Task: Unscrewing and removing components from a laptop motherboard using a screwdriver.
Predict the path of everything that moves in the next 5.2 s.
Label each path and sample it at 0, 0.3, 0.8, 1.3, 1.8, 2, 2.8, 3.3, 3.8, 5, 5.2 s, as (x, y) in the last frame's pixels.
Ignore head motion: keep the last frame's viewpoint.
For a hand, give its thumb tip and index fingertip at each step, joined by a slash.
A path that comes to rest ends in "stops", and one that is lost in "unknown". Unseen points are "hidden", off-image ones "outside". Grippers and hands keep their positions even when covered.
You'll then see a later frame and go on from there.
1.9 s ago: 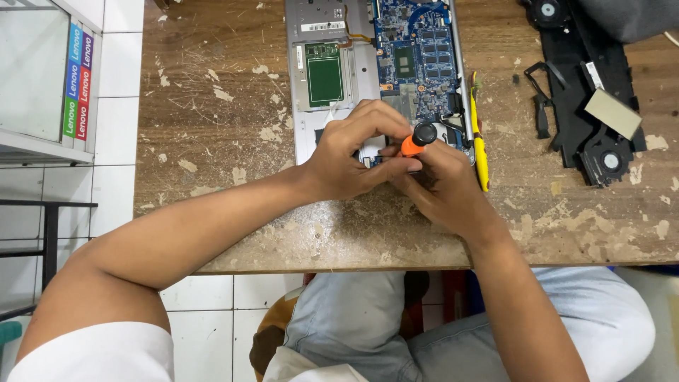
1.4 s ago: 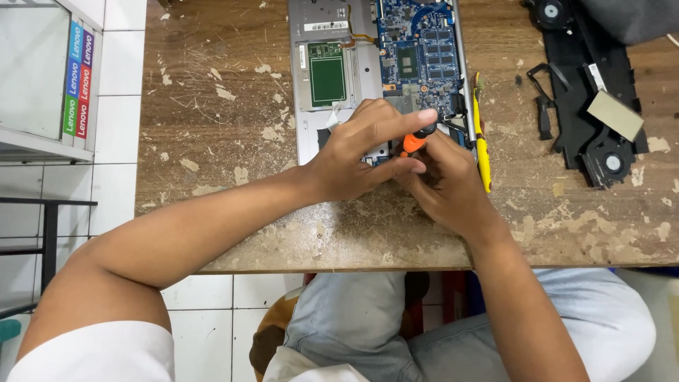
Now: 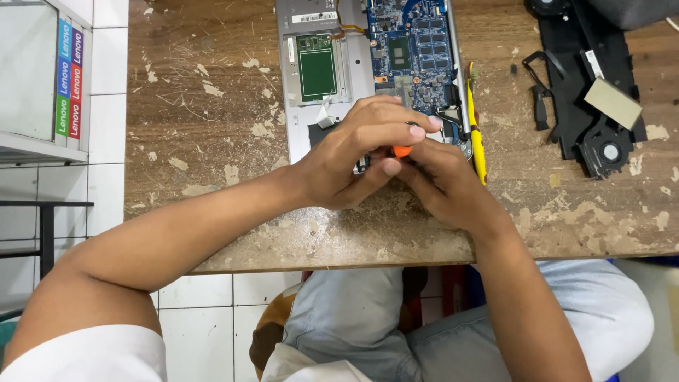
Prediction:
left hand: (393, 166)/(415, 139) (410, 168)/(406, 151) (410, 170)/(410, 154) (400, 161)/(421, 122) (404, 159)/(418, 123) (405, 164)/(419, 127) (406, 168)/(417, 131) (405, 173)/(415, 136) (403, 171)/(416, 131) (407, 177)/(414, 121) (409, 179)/(414, 120)
right hand: (394, 166)/(380, 157) (393, 162)/(409, 169) (391, 166)/(394, 165) (383, 168)/(384, 154) (386, 169)/(390, 160) (388, 158)/(393, 139) (393, 166)/(375, 158) (392, 167)/(386, 156) (390, 164)/(389, 155) (388, 172)/(398, 155) (382, 172)/(398, 158)

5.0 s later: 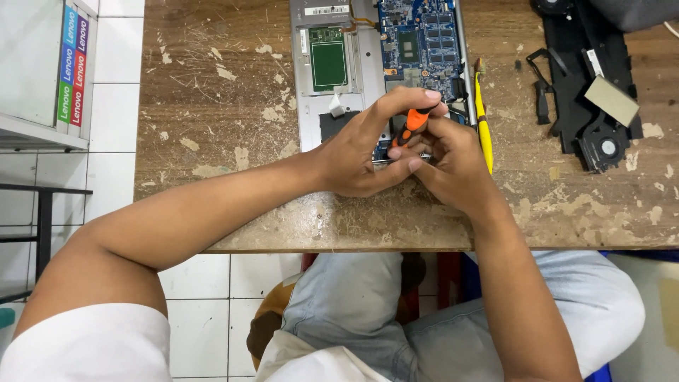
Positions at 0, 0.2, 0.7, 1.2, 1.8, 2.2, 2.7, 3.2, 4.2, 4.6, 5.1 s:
orange and black screwdriver: (413, 124) (414, 125) (415, 130) (414, 126) (424, 138) (422, 128) (416, 119) (416, 130) (423, 107) (416, 117) (417, 121)
left hand: (420, 158)/(430, 102) (422, 160)/(431, 101) (424, 169)/(433, 111) (417, 150)/(434, 101) (420, 162)/(444, 128) (398, 128)/(446, 109) (383, 108)/(436, 96) (399, 148)/(434, 112) (410, 162)/(439, 127) (419, 141)/(434, 109) (425, 158)/(420, 128)
right hand: (399, 157)/(408, 142) (393, 157)/(409, 144) (394, 156)/(402, 144) (404, 151)/(389, 143) (402, 159)/(398, 148) (397, 146)/(414, 137) (399, 146)/(396, 129) (392, 148)/(410, 139) (407, 145)/(404, 139) (399, 149)/(404, 139) (411, 151)/(417, 126)

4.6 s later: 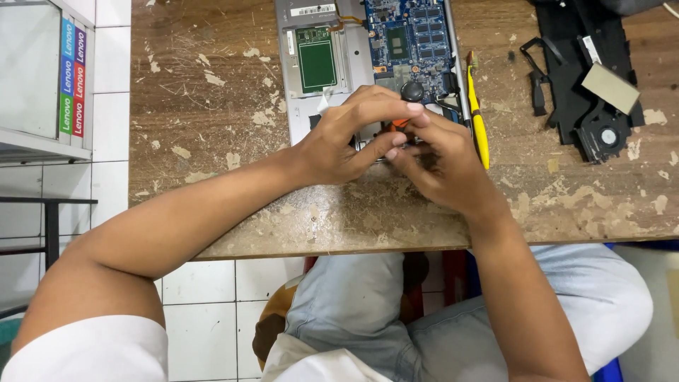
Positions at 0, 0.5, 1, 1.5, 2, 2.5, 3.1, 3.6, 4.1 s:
orange and black screwdriver: (404, 115) (406, 119) (406, 130) (402, 130) (406, 131) (408, 126) (403, 131) (406, 120) (400, 121)
left hand: (409, 140)/(420, 107) (415, 156)/(409, 126) (410, 151)/(393, 141) (405, 150)/(406, 145) (389, 151)/(401, 154) (404, 156)/(391, 142) (401, 156)/(396, 152) (372, 140)/(421, 97) (382, 143)/(418, 111)
right hand: (390, 148)/(394, 137) (402, 150)/(407, 124) (392, 145)/(415, 112) (392, 145)/(406, 114) (403, 142)/(414, 116) (391, 146)/(419, 106) (385, 147)/(411, 114) (383, 142)/(416, 100) (380, 146)/(406, 100)

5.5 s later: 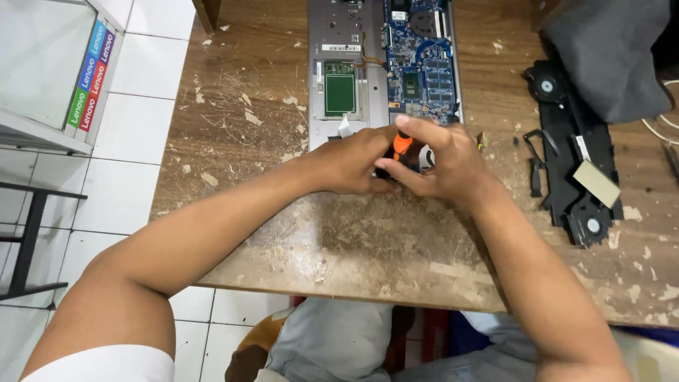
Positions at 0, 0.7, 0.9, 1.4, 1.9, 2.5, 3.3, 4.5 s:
orange and black screwdriver: (401, 145) (412, 140) (410, 142) (410, 144) (411, 143) (414, 143) (416, 147) (414, 154)
left hand: (392, 189)/(406, 151) (382, 169)/(429, 125) (379, 165)/(418, 130) (379, 156)/(418, 126) (390, 159)/(416, 141) (396, 170)/(423, 138) (396, 174)/(427, 134) (389, 171)/(406, 156)
right hand: (389, 161)/(402, 120) (403, 162)/(417, 114) (410, 158)/(412, 107) (412, 160)/(414, 111) (403, 170)/(418, 118) (401, 166)/(419, 122) (399, 167)/(418, 123) (401, 176)/(415, 128)

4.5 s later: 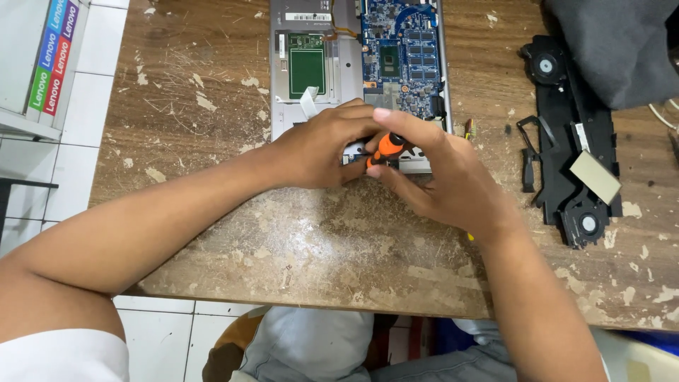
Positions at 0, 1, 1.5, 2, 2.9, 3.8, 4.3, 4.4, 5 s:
left hand: (364, 165)/(382, 149) (363, 175)/(387, 160) (367, 128)/(389, 131) (370, 122)/(391, 133) (364, 185)/(396, 157) (365, 183)/(393, 161) (364, 184)/(384, 167) (362, 180)/(392, 154) (362, 180)/(379, 167)
right hand: (373, 173)/(386, 117) (382, 169)/(386, 115) (372, 171)/(386, 114) (371, 167)/(387, 111) (370, 168)/(383, 117) (368, 172)/(377, 121) (369, 169)/(378, 122) (378, 165)/(374, 125) (386, 168)/(376, 126)

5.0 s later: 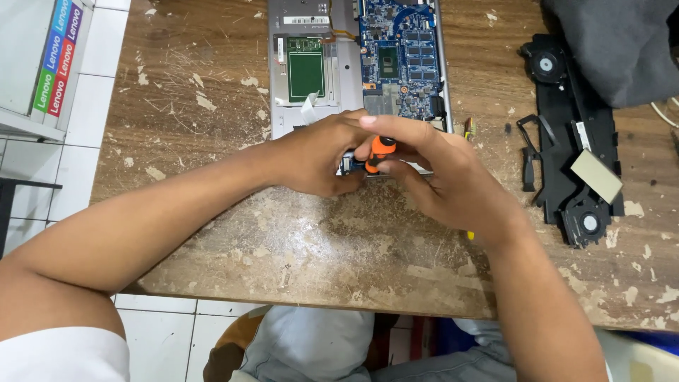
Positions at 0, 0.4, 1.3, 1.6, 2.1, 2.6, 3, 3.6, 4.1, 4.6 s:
orange and black screwdriver: (379, 152) (381, 146) (385, 137) (387, 134) (384, 141) (389, 132) (394, 129) (391, 138) (389, 142) (379, 156)
left hand: (360, 180)/(377, 167) (361, 182)/(378, 167) (367, 187)/(386, 149) (368, 187)/(373, 153) (370, 181)/(359, 154) (374, 184)/(376, 155) (379, 184)/(391, 129) (374, 191)/(393, 127) (367, 194)/(371, 165) (367, 192)/(366, 168)
right hand: (383, 167)/(371, 125) (376, 165)/(371, 119) (373, 159)/(373, 106) (372, 166)/(384, 96) (369, 169)/(377, 112) (375, 160)/(384, 101) (383, 157)/(400, 82) (386, 163)/(394, 92) (391, 159)/(386, 104) (374, 175)/(369, 135)

